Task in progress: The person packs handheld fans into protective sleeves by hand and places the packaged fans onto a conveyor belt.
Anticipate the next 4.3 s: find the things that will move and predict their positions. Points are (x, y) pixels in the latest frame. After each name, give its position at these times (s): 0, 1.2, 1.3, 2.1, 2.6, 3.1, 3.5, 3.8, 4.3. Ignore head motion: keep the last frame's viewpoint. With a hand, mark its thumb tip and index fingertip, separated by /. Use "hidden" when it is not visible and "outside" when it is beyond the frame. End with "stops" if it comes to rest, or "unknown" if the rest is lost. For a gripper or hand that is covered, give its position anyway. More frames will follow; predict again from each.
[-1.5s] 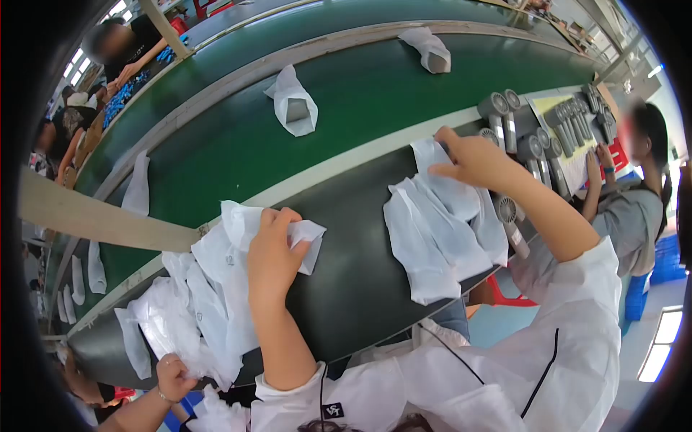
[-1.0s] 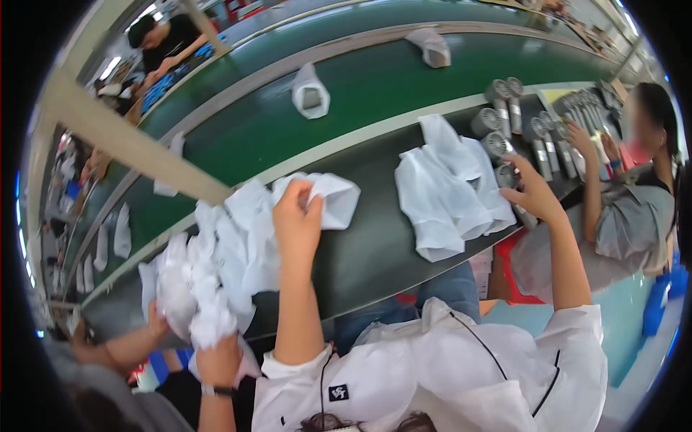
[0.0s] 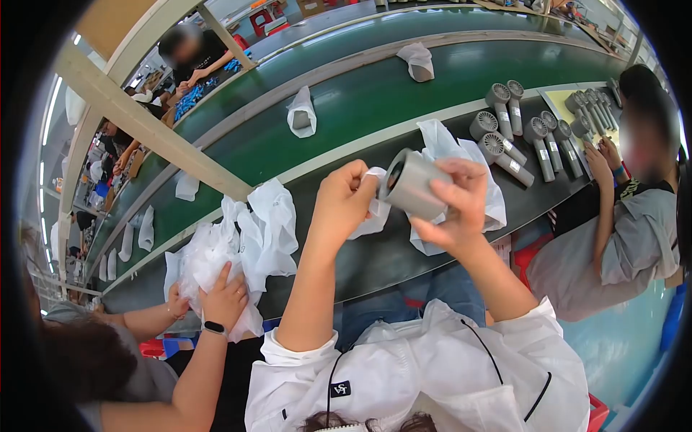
gray handheld fan: (411, 185) (388, 198) (398, 187) (366, 193) (369, 203) (389, 209) (424, 126) (436, 96) (448, 62)
white protective sleeve: (371, 205) (369, 192) (372, 195) (359, 222) (371, 215) (382, 227) (396, 195) (395, 179) (447, 60)
left hand: (371, 175)/(369, 189) (381, 219)/(360, 222) (387, 225)/(361, 192) (379, 241)/(365, 206) (387, 251)/(372, 212) (367, 242)/(358, 230) (386, 236)/(376, 217) (384, 206)/(369, 180) (376, 187)/(373, 172)
right hand: (408, 213)/(434, 178) (379, 221)/(394, 176) (381, 211)/(397, 166) (381, 219)/(385, 211) (394, 207)/(406, 207) (378, 203)/(380, 187) (397, 159)/(408, 133) (413, 196)/(399, 166) (452, 60)/(457, 51)

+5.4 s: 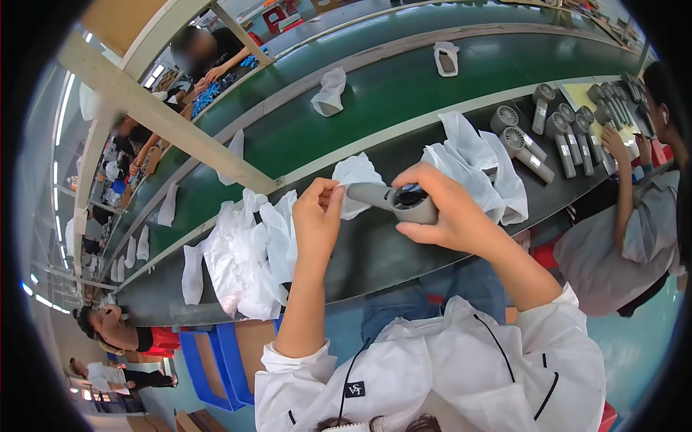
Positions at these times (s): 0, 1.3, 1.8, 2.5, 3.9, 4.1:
gray handheld fan: (398, 201) (395, 187) (392, 181) (388, 174) hidden hidden
white protective sleeve: (356, 180) (390, 203) (373, 215) (366, 177) (481, 57) (483, 60)
left hand: (339, 189)/(337, 188) (384, 175)/(379, 174) (376, 175)/(359, 150) (388, 200)/(355, 179) (309, 211)/(299, 198) (312, 246)/(291, 223)
right hand: (407, 230)/(402, 188) (385, 178)/(390, 164) (367, 195)/(366, 184) (375, 182)/(388, 163) (487, 52)/(504, 56) (496, 58)/(508, 46)

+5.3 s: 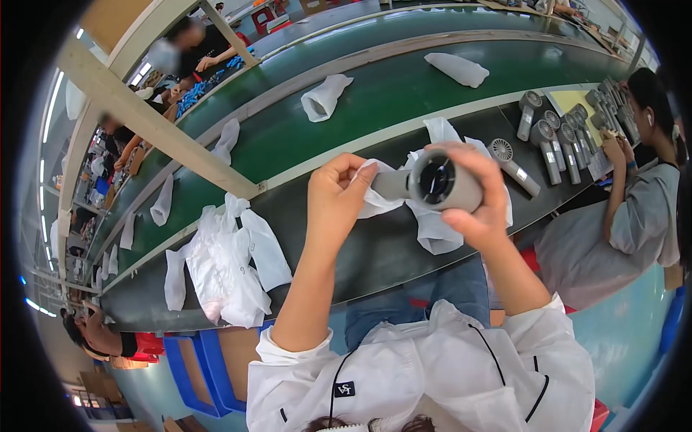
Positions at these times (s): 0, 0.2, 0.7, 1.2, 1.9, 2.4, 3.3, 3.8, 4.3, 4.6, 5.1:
gray handheld fan: (430, 183) (400, 198) (406, 190) (396, 188) (395, 185) (375, 191) hidden hidden hidden hidden hidden
white protective sleeve: (377, 189) (381, 163) (388, 179) (378, 176) (377, 206) (369, 195) (401, 222) (413, 165) (452, 59) (417, 72) (417, 72)
gray handheld fan: (510, 164) (510, 164) (510, 164) (510, 164) (510, 164) (510, 164) (510, 164) (510, 164) (510, 164) (510, 164) (519, 144)
white protective sleeve: (266, 248) (266, 248) (266, 248) (266, 248) (266, 248) (266, 248) (266, 248) (266, 248) (266, 248) (266, 248) (281, 226)
left hand: (372, 168)/(371, 174) (382, 159)/(385, 166) (388, 194)/(378, 198) (363, 191)/(353, 188) (368, 195)/(356, 179) (386, 217)/(358, 194) (401, 253)/(378, 221) (393, 192)/(382, 177) (353, 191)/(336, 173) (283, 251)/(277, 246) (279, 215)/(254, 204)
right hand: (441, 231)/(448, 154) (389, 235)/(405, 180) (391, 211)/(405, 166) (381, 205)/(403, 169) (386, 207)/(393, 172) (378, 207)/(387, 204) (393, 203)/(403, 196) (413, 172)/(396, 156) (461, 64)/(465, 54) (497, 172)/(473, 147) (529, 122)/(506, 95)

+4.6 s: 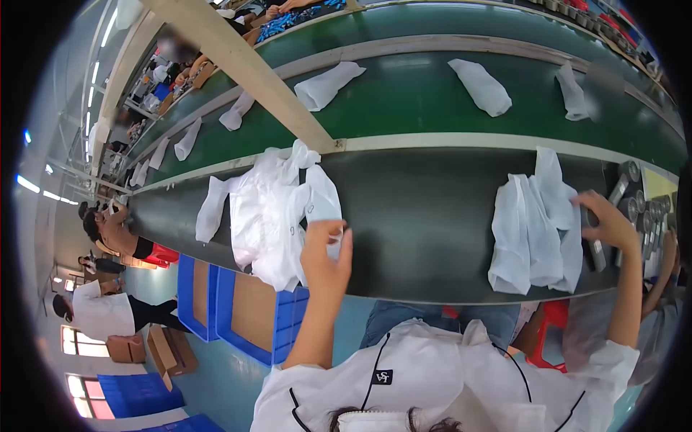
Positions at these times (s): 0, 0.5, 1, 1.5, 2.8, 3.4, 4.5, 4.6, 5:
gray handheld fan: (594, 240) (625, 239) (516, 275) (515, 249) hidden hidden hidden hidden (510, 86)
white protective sleeve: (322, 200) (353, 200) (425, 195) (472, 196) (436, 237) (421, 216) (575, 94) (576, 94) (505, 81)
left hand: (348, 233)/(342, 227) (356, 191)/(328, 167) (428, 179)/(397, 157) (466, 215)/(467, 200) (466, 212)/(462, 217) (432, 231)/(424, 205) (341, 196)/(333, 184) (316, 181)/(303, 168) (296, 149)/(285, 136)
right hand: (583, 235)/(574, 198) (650, 237)/(638, 185) (499, 316)/(553, 292) (497, 274)/(541, 281) (451, 239)/(453, 214) (457, 237)/(465, 242) (578, 93)/(585, 86) (578, 95)/(586, 86) (645, 194)/(649, 182)

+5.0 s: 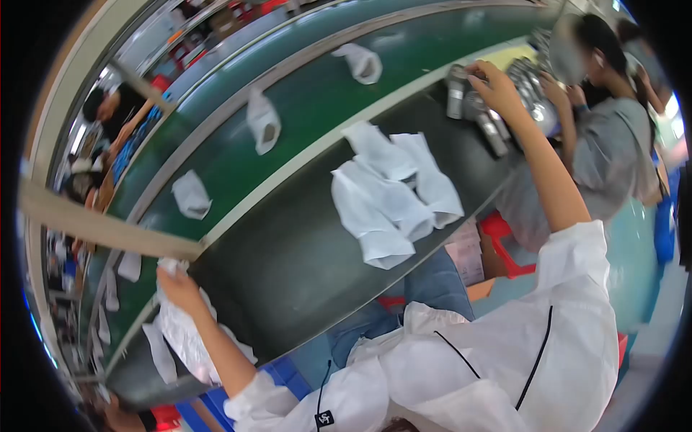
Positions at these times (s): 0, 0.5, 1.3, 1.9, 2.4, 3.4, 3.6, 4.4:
gray handheld fan: (484, 119) (483, 125) (361, 245) (338, 284) (303, 278) (281, 287) (272, 260) (273, 229)
white protective sleeve: (173, 270) (309, 244) (315, 253) (296, 283) (283, 276) (292, 285) (293, 287) (273, 261)
left hand: (177, 268)/(164, 263) (267, 253)/(249, 248) (302, 248)/(312, 247) (286, 255)/(290, 262) (278, 276)/(276, 282) (238, 269)/(231, 270) (295, 288)/(248, 252) (311, 260)/(259, 242)
right hand: (471, 80)/(469, 68) (456, 114)/(460, 90) (359, 278)/(380, 222) (339, 323)/(339, 294) (309, 297)/(287, 273) (295, 297)/(268, 282) (278, 263)/(268, 232) (291, 262)/(282, 251)

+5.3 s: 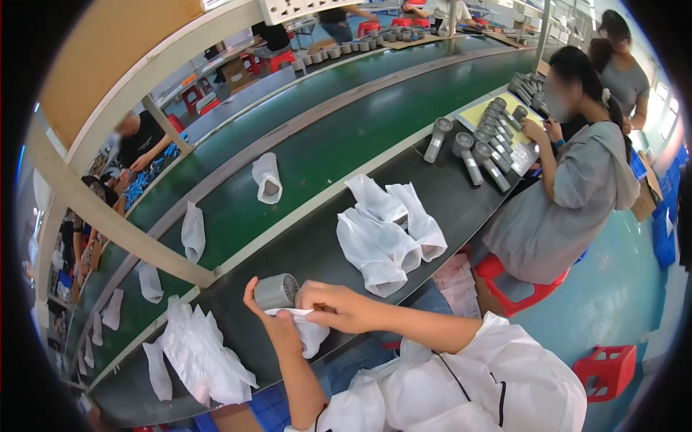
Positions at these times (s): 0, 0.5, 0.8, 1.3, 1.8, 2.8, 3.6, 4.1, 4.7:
gray handheld fan: (277, 294) (287, 321) (289, 327) (289, 326) (278, 339) (282, 305) (294, 317) (261, 255) (228, 168)
white protective sleeve: (307, 329) (298, 348) (284, 351) (293, 353) (289, 366) (280, 335) (292, 333) (269, 203) (224, 169)
left hand: (281, 310)/(253, 281) (327, 337)/(289, 295) (334, 334)/(304, 300) (331, 330)/(294, 299) (283, 354)/(297, 318) (320, 310)/(282, 277) (284, 302)/(269, 283) (229, 267)/(191, 237) (132, 322)/(86, 254)
right hand: (310, 316)/(311, 309) (322, 323)/(323, 313) (323, 329)/(314, 318) (337, 323)/(336, 313) (331, 317)/(337, 321) (298, 302)/(289, 271) (319, 336)/(290, 299) (289, 164)/(303, 157) (356, 169)/(356, 150)

